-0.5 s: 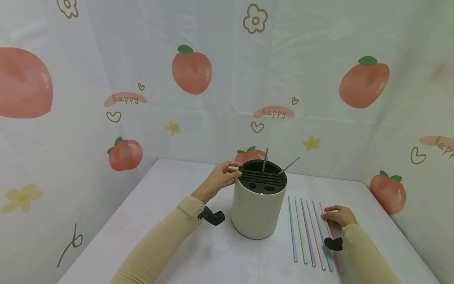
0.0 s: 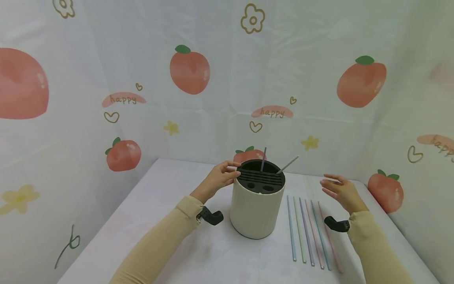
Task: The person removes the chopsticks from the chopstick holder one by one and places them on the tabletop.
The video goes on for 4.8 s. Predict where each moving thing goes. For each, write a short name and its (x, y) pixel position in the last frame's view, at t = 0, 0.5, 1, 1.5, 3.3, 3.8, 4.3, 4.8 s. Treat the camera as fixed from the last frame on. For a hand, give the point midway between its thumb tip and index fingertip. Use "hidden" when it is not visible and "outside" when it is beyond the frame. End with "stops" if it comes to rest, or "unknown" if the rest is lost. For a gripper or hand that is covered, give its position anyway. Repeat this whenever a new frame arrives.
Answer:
green chopstick: (287, 166) (287, 166) (286, 166) (285, 163) hidden (337, 238) (337, 238) hidden
right hand: (323, 180) (295, 164) (286, 169) (286, 164) unknown

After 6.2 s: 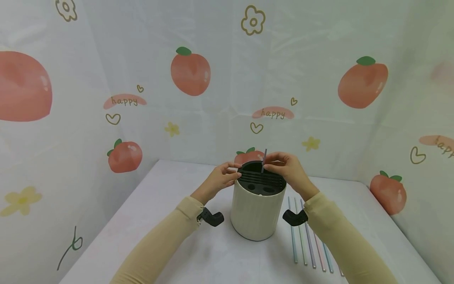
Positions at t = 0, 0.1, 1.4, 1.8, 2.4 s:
purple chopstick: (264, 161) (264, 161) (335, 151) (351, 214) (351, 240)
right hand: (262, 163) (262, 164) (345, 129) (348, 189) (342, 220)

